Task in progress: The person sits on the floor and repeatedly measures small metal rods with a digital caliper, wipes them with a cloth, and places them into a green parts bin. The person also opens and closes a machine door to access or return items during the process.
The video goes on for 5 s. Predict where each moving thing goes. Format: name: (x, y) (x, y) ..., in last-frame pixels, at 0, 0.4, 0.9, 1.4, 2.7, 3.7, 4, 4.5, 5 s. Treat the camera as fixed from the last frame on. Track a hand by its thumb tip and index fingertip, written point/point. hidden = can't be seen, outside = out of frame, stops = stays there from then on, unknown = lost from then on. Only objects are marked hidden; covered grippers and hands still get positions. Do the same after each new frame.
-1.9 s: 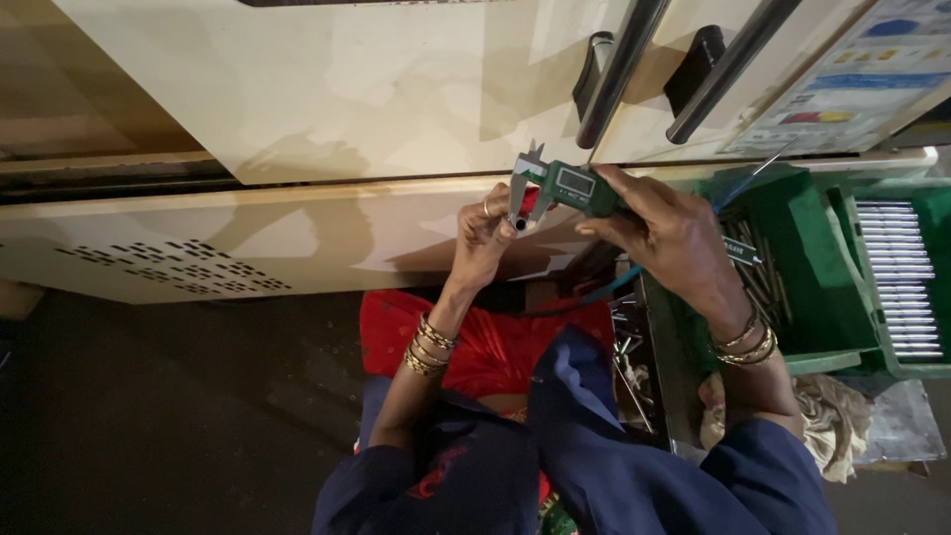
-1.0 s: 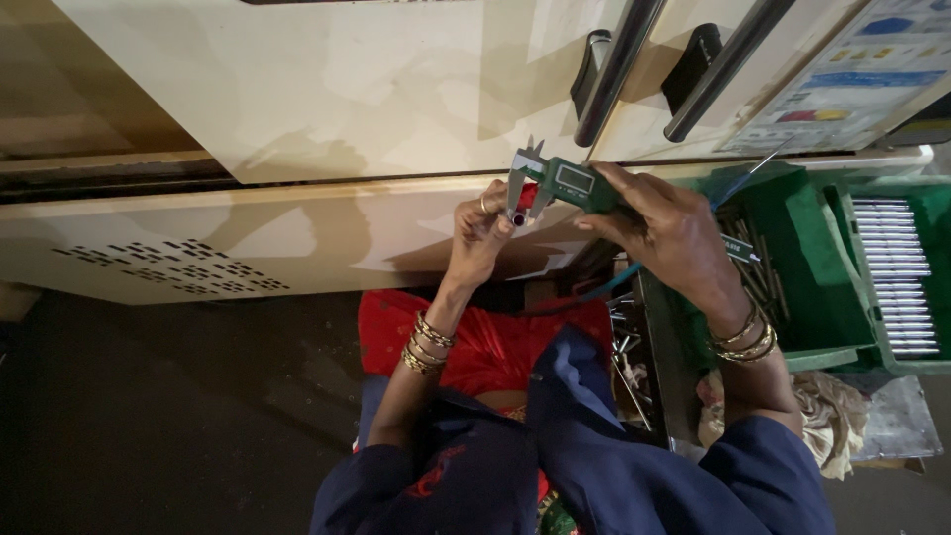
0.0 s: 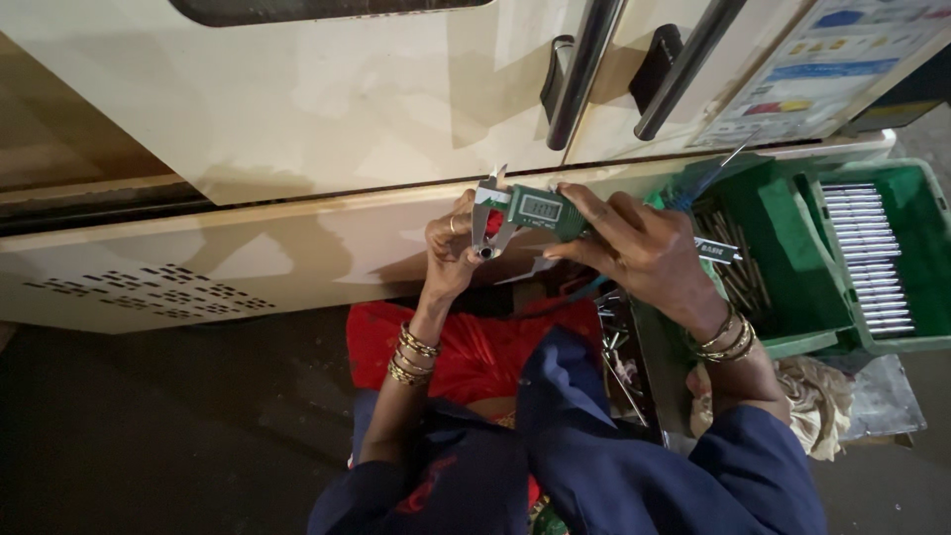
green digital caliper: (565, 217) (633, 212) outside (919, 193) (933, 195) stops
shiny machined metal rod: (486, 251) (514, 249) (521, 157) (528, 47) (311, 39) (101, 40) (108, 37) (101, 51) (92, 57)
cream sliding machine door with window and black handle: (342, 92) (342, 92) (342, 92) (360, 87) (188, 85) (19, 96) outside outside outside
left hand: (487, 256)/(497, 236) (513, 267)/(517, 226) (506, 115)/(496, 80) (543, 3)/(567, 47) outside/(354, 14) outside outside outside/(126, 6) outside/(109, 10)
right hand: (557, 260)/(569, 184) (584, 250)/(602, 193) (896, 197)/(929, 188) (858, 186)/(911, 156) (807, 210)/(849, 197) outside outside outside outside

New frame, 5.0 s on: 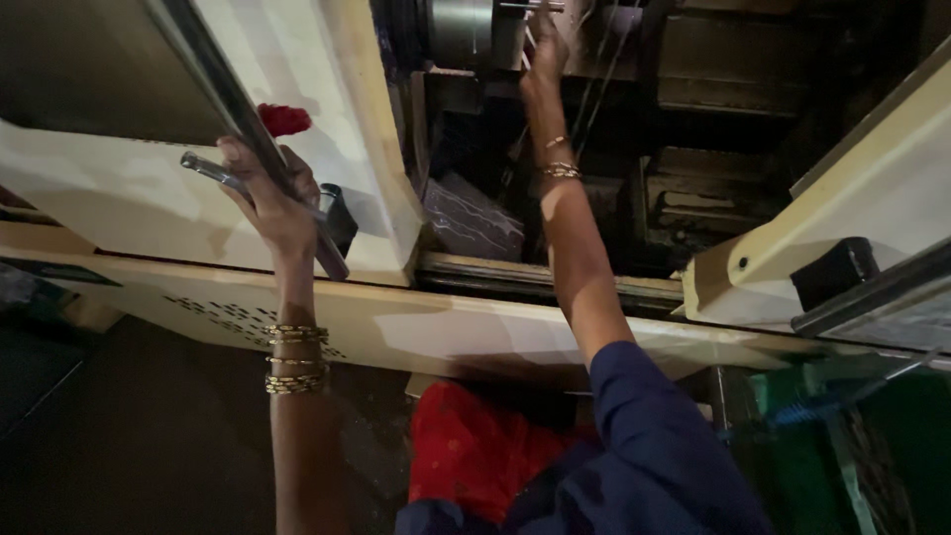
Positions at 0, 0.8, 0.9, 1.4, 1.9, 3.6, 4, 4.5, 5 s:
shiny machined metal rod: (250, 189) (260, 198) (258, 193) (262, 201) (266, 200) (437, 217) (590, 236) (655, 257) (583, 363)
cream sliding machine door with window and black handle: (178, 156) (202, 164) (203, 160) (202, 165) (207, 160) (395, 196) (455, 212) (501, 217) (446, 247)
shiny machined metal rod: (530, 6) (535, 22) (537, 22) (546, 23) (551, 15) hidden hidden hidden hidden
left hand: (224, 150)/(273, 153) (235, 161)/(279, 147) (234, 157)/(279, 158) (236, 161)/(285, 151) (242, 167)/(288, 159) (443, 186)/(466, 177) (627, 215)/(651, 191) (696, 229)/(703, 227) (598, 334)/(589, 292)
right hand: (545, 1)/outside (550, 3)/(554, 15) outside/(553, 13) (545, 5)/(552, 21) (549, 2)/(548, 13) unknown

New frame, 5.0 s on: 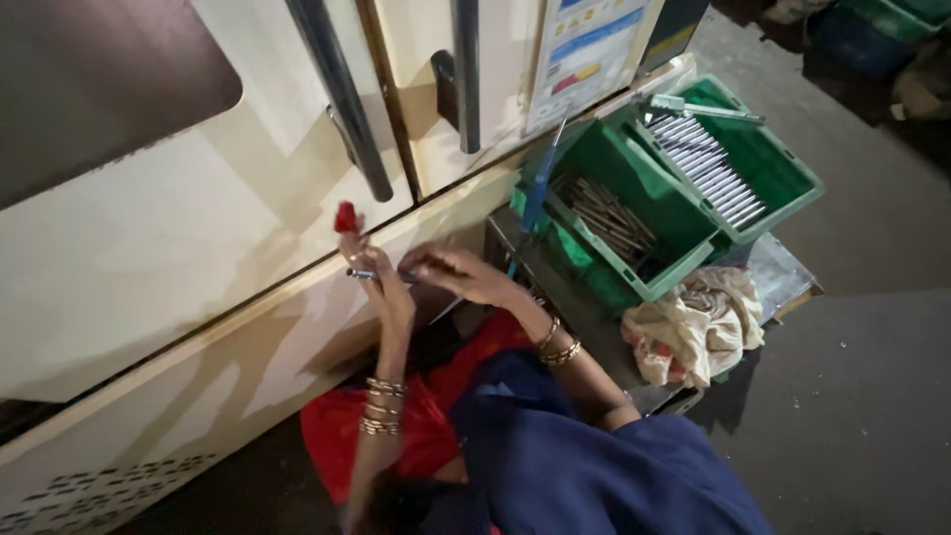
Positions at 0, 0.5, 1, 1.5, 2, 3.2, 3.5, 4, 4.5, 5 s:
shiny machined metal rod: (383, 276) (393, 274) (388, 279) (384, 282) (386, 283) (374, 275) (372, 272) (402, 274) (580, 226) (698, 194)
left hand: (376, 245)/(349, 218) (398, 278)/(378, 262) (381, 290)/(360, 279) (377, 290)/(347, 289) (372, 299)/(345, 299) (373, 283)/(338, 266) (362, 281)/(325, 263) (361, 278)/(336, 263) (362, 271)/(347, 257) (387, 263)/(374, 249)
right hand: (423, 270)/(407, 259) (424, 268)/(414, 255) (414, 274)/(402, 256) (413, 275)/(401, 256) (409, 274)/(397, 261) (404, 284)/(389, 267) (404, 284)/(391, 268) (422, 294)/(417, 274) (611, 191)/(614, 181) (696, 177)/(696, 186)

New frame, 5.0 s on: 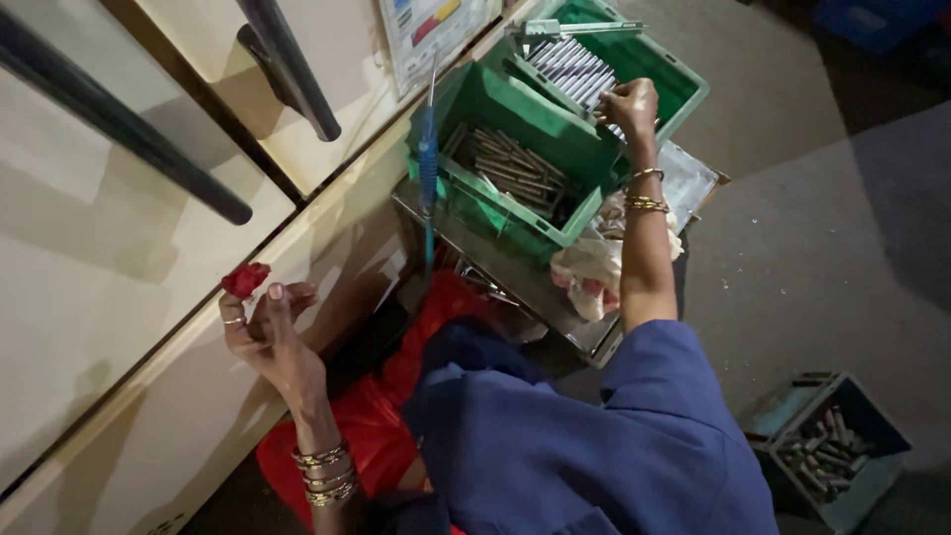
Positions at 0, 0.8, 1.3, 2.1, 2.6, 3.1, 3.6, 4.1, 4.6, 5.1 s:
shiny machined metal rod: (606, 107) (609, 81) (612, 90) hidden hidden hidden hidden hidden hidden hidden
off-white wiping cloth: (609, 265) (609, 265) (609, 265) (609, 265) (613, 257) (539, 312) (414, 329) (402, 324) (560, 222) (665, 217)
left hand: (274, 285)/(256, 273) (283, 281)/(274, 270) (284, 283)/(276, 273) (298, 282)/(290, 270) (356, 281)/(349, 267) (487, 325)/(463, 260) (430, 330)/(424, 296) (420, 324)/(423, 299) (522, 335)/(502, 291) (481, 323)/(461, 282)
right hand: (600, 89)/(603, 98) (612, 86)/(608, 72) (614, 84)/(607, 68) (665, 140)/(690, 132) (610, 213)/(614, 208) (559, 299)/(562, 286) (446, 365)/(429, 340) (422, 359)/(401, 344) (547, 254)/(543, 242) (620, 229)/(633, 227)

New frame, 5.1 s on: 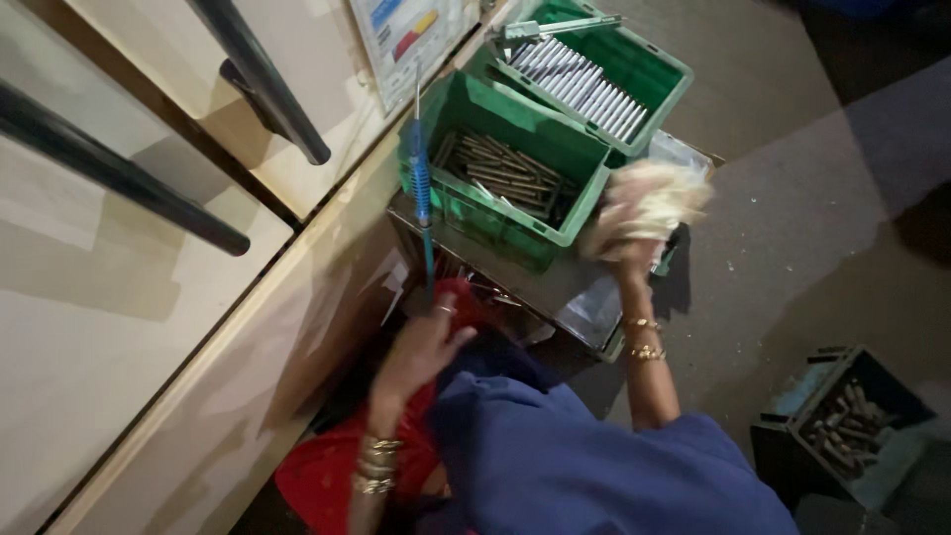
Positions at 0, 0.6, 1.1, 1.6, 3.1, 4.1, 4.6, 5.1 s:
cream sliding machine door with window and black handle: (97, 282) (97, 282) outside outside outside outside outside outside
off-white wiping cloth: (646, 211) (604, 231) stops
dull unmachined metal rod: hidden hidden hidden hidden (252, 198) outside outside hidden
left hand: (469, 333)/(447, 294) (123, 161)/outside (102, 129)/(4, 112) (60, 126)/outside outside outside outside outside
right hand: (603, 227)/(616, 224) (506, 167)/(514, 162) (497, 147)/(497, 146) (495, 143)/(496, 146) (256, 193)/(241, 177) outside outside outside

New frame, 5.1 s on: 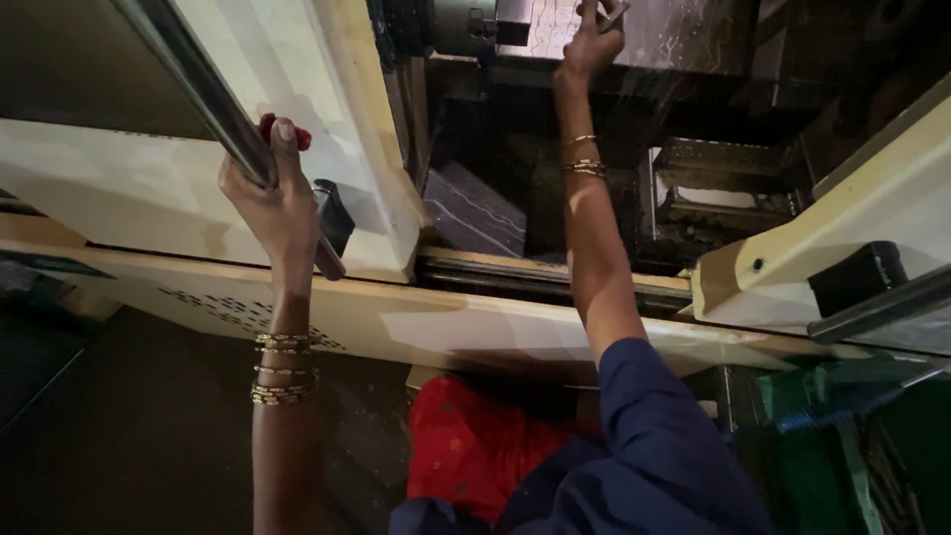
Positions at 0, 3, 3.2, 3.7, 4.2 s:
cream sliding machine door with window and black handle: (178, 152) (416, 217) (460, 230) (539, 216) (520, 227)
shiny machined metal rod: (612, 16) hidden outside outside outside
left hand: (281, 117)/(290, 130) (502, 186)/(489, 186) (611, 201)/(600, 193) (776, 245)/(759, 212) (726, 266)/(703, 222)

